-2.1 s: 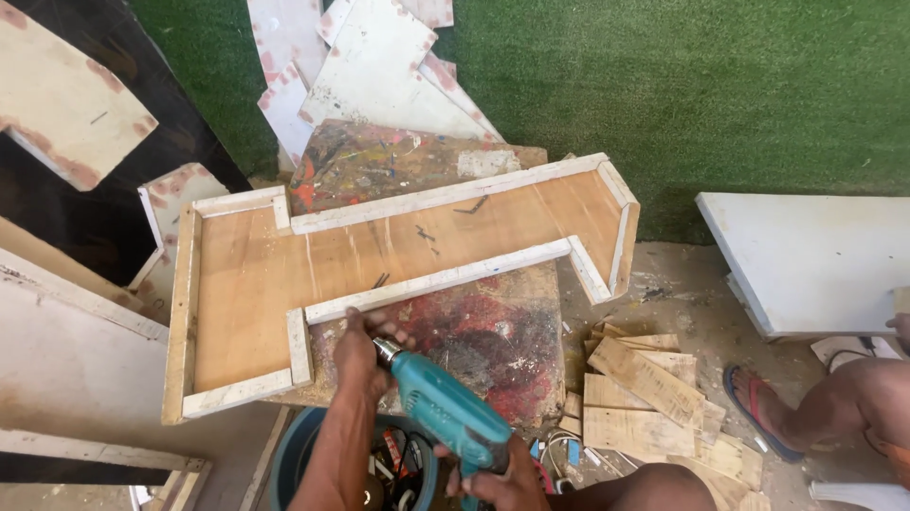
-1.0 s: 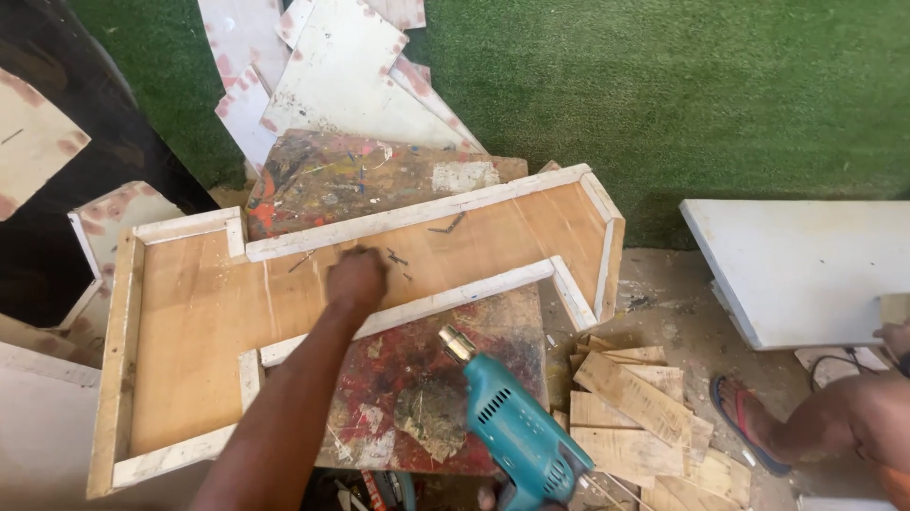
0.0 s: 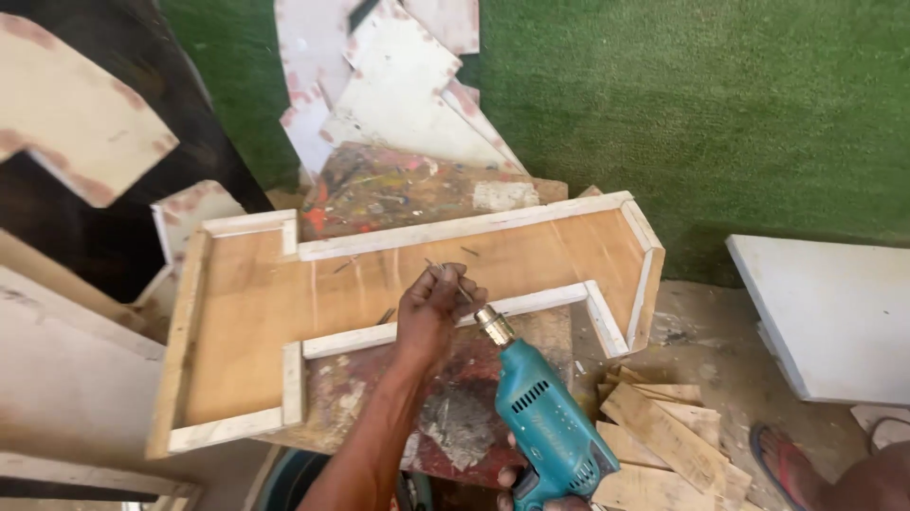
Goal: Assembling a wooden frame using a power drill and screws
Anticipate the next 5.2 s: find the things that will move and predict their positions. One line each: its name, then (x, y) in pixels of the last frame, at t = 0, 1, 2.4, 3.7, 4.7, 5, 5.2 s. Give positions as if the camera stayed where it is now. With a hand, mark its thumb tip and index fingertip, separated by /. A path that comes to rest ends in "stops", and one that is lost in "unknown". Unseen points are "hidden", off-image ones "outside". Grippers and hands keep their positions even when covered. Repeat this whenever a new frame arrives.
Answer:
teal power drill: (547, 416) (469, 438) (457, 445) (544, 417) (428, 458) stops
metal screwdriver bit: (465, 294) (340, 358) hidden (478, 311) (315, 388) (310, 396) (305, 404)
small black screw: (410, 277) (410, 277) (410, 277) hidden (300, 384) (297, 390) (293, 396)
left hand: (447, 272)/(461, 270) (308, 342)/(330, 326) (297, 339)/(333, 352) (413, 279)/(418, 276) (277, 390)/(279, 368) (277, 393)/(274, 371) (280, 397)/(275, 374)
right hand: (549, 501)/(555, 415) outside/(458, 469) outside/(447, 473) (552, 476)/(544, 406) outside/(427, 482) outside/(425, 483) outside/(428, 480)

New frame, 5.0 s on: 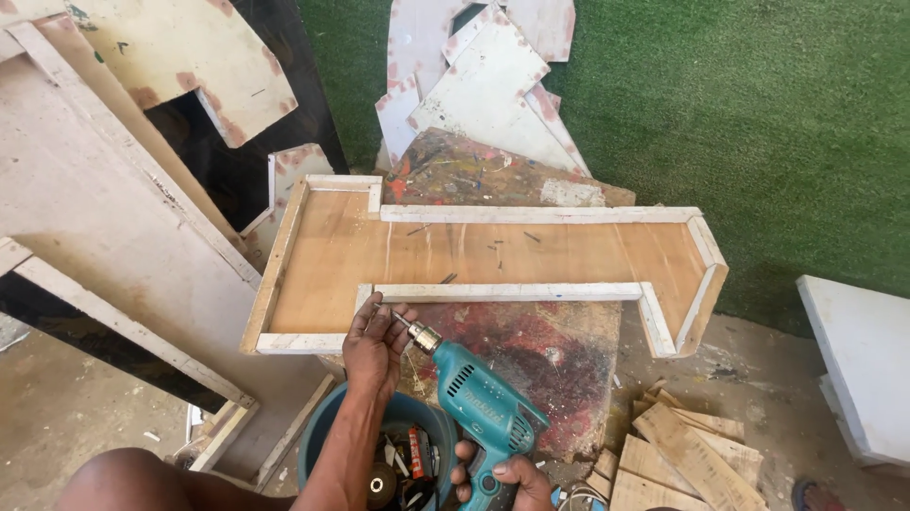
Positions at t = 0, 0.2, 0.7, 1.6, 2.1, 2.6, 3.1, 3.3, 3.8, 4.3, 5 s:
teal power drill: (483, 402) (484, 402) (497, 401) (492, 376) (494, 377) (495, 370) (494, 369) (494, 366) (497, 362) (495, 359) (490, 357)
metal screwdriver bit: (402, 321) (400, 324) (409, 336) (401, 345) (402, 345) (401, 346) (401, 346) (403, 343) (404, 348) (402, 347) (397, 345)
small black screw: (394, 314) (390, 317) (401, 332) (390, 341) (391, 340) (384, 341) stops
left hand: (379, 311)/(377, 295) (381, 314)/(378, 297) (393, 328)/(404, 325) (397, 356)/(403, 353) (303, 301)/(255, 292) (297, 309)/(255, 293) stops
right hand: (504, 472)/(476, 424) (503, 471)/(481, 420) (508, 444)/(515, 408) (517, 399)/(506, 382) (514, 405)/(503, 392) (518, 399)/(514, 381) (517, 398)/(515, 376) (515, 395)/(513, 377) (526, 389)/(521, 366) (523, 392)/(516, 361) (518, 389)/(511, 361)

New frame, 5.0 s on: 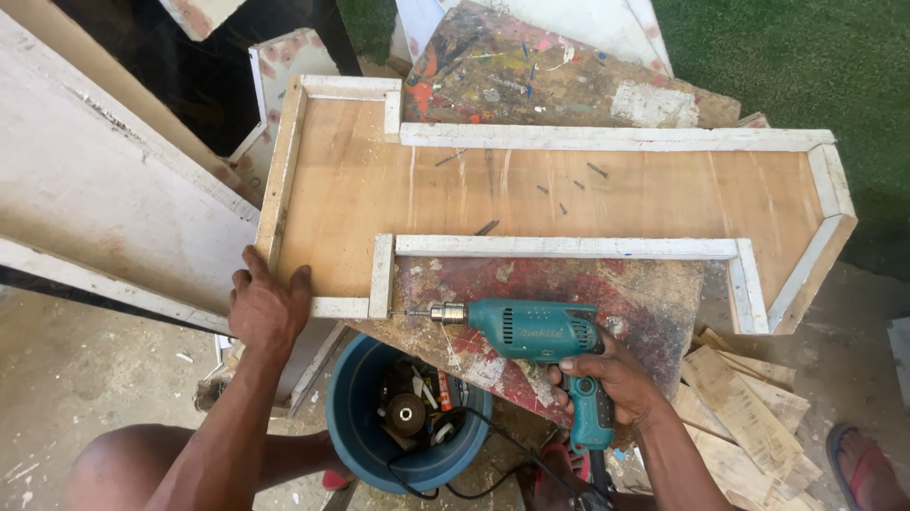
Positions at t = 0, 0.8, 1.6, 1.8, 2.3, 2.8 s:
teal power drill: (533, 328) (524, 328) (522, 326) (519, 326) (516, 320) (535, 332)
right hand: (567, 371)/(557, 331) (557, 369)/(545, 333) (548, 362)/(539, 338) (550, 362)/(542, 341) (543, 353)/(534, 332) (560, 377)/(556, 321)

